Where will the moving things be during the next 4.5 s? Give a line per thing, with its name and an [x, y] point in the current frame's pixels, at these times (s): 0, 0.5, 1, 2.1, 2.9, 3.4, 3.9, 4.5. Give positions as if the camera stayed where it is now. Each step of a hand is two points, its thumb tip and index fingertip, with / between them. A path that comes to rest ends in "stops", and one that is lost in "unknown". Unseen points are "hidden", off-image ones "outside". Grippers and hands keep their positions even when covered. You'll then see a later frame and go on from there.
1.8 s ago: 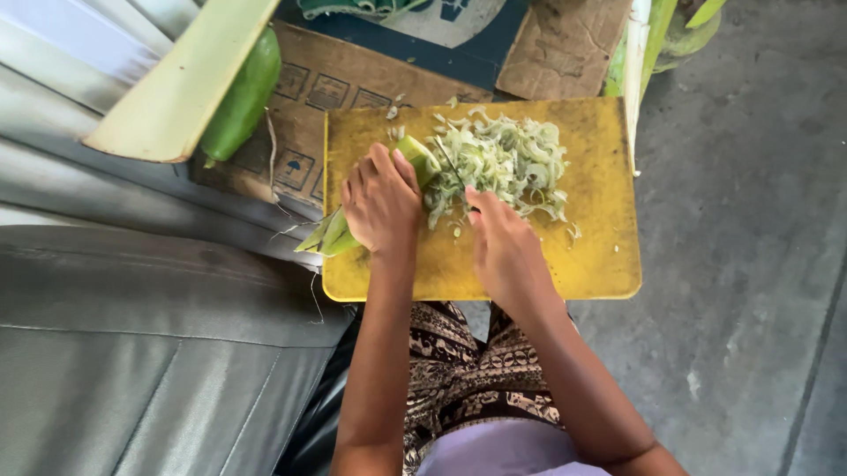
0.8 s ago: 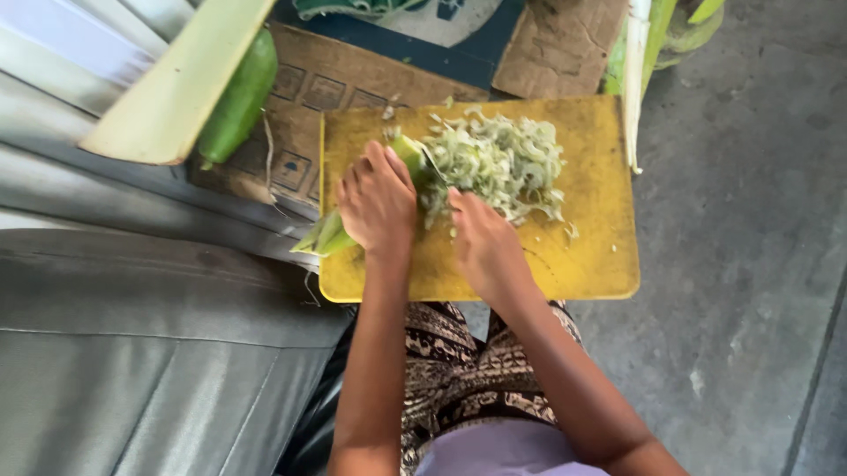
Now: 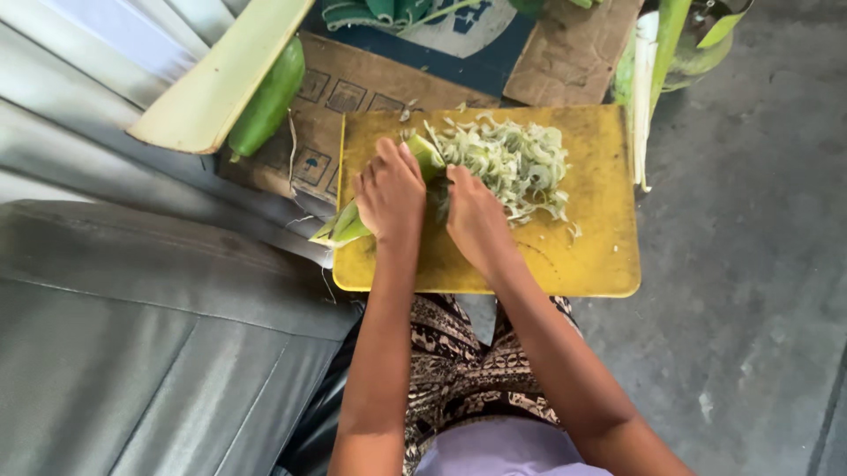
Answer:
green banana stem piece: [422, 156] [422, 150] [413, 147] [415, 149] [416, 150] [413, 146] [414, 151] [348, 214]
left hand: [402, 145]/[392, 157] [417, 150]/[395, 160] [414, 150]/[385, 154] [419, 155]/[387, 149] [395, 137]/[390, 160] [391, 130]/[392, 165] [440, 143]/[382, 146] [405, 127]/[392, 153]
right hand: [455, 191]/[453, 173] [475, 210]/[473, 188] [452, 190]/[449, 164] [450, 190]/[451, 165] [464, 188]/[459, 169] [450, 195]/[444, 161] [463, 174]/[459, 156] [457, 217]/[452, 179]

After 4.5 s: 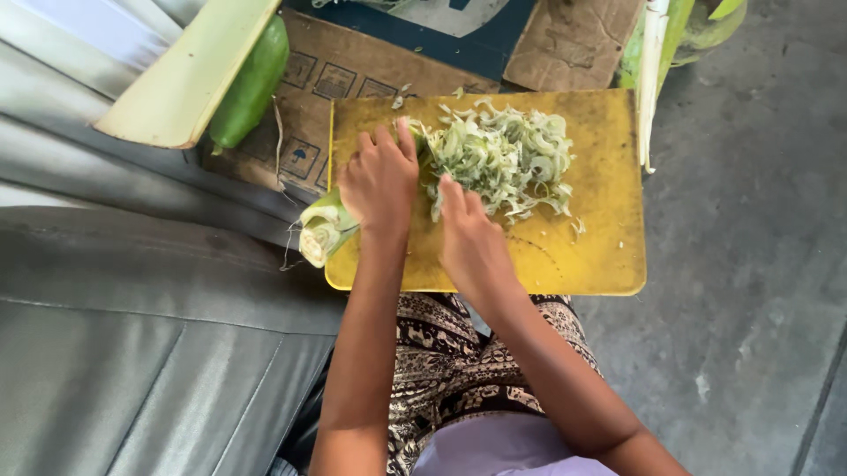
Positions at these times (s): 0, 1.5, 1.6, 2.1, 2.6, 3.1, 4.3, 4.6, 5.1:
small dark-bladed knife: [435, 160] [445, 165] [437, 158] [420, 130] [424, 140] [434, 157] [418, 128] [445, 161] [424, 131]
right hand: [455, 218]/[449, 177] [464, 211]/[459, 184] [456, 209]/[451, 183] [439, 176]/[434, 148] [441, 180]/[439, 158] [451, 206]/[450, 181] [445, 156]/[435, 138] [474, 205]/[460, 178] [445, 169]/[438, 149]

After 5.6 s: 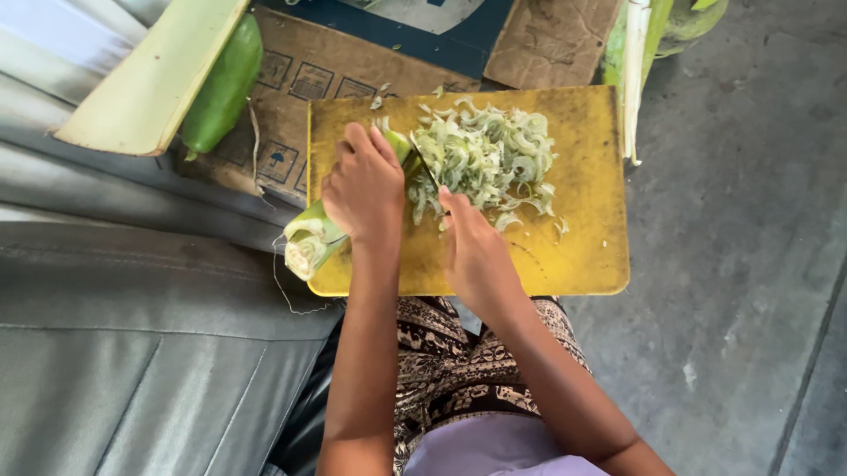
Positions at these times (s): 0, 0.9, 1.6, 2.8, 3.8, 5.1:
green banana stem piece: [322, 225] [381, 153] [393, 157] [393, 158] [399, 162] [400, 160]
small dark-bladed knife: [427, 168] [424, 175] [410, 167] [419, 166] [428, 160] [416, 146]
left hand: [370, 129]/[360, 146] [369, 153]/[348, 130] [375, 150]/[364, 136] [374, 151]/[360, 146] [371, 146]/[369, 152] [372, 144]/[364, 155]
right hand: [449, 223]/[443, 192] [442, 209]/[441, 185] [433, 216]/[431, 194] [444, 213]/[440, 195] [458, 199]/[452, 184] [439, 175]/[438, 164]

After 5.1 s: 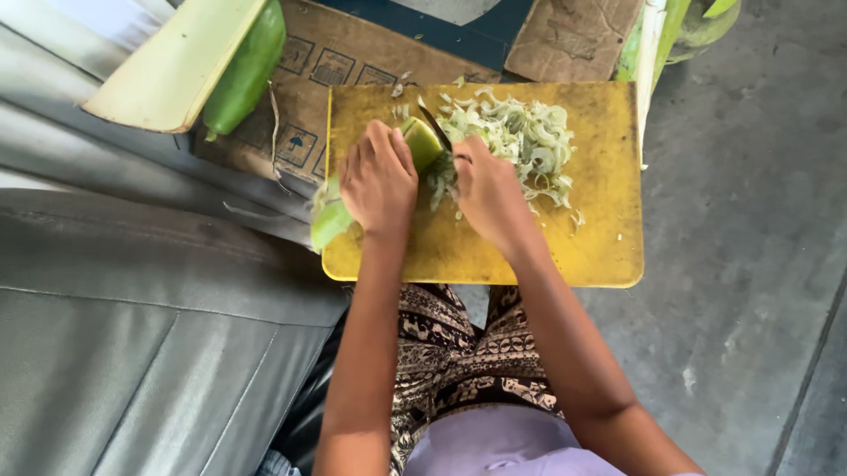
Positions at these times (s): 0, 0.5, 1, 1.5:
small dark-bladed knife: [438, 132] [436, 135] [442, 148] [425, 113]
right hand: [460, 161]/[458, 150] [449, 187]/[447, 163] [464, 194]/[458, 175] [439, 152]/[439, 135]

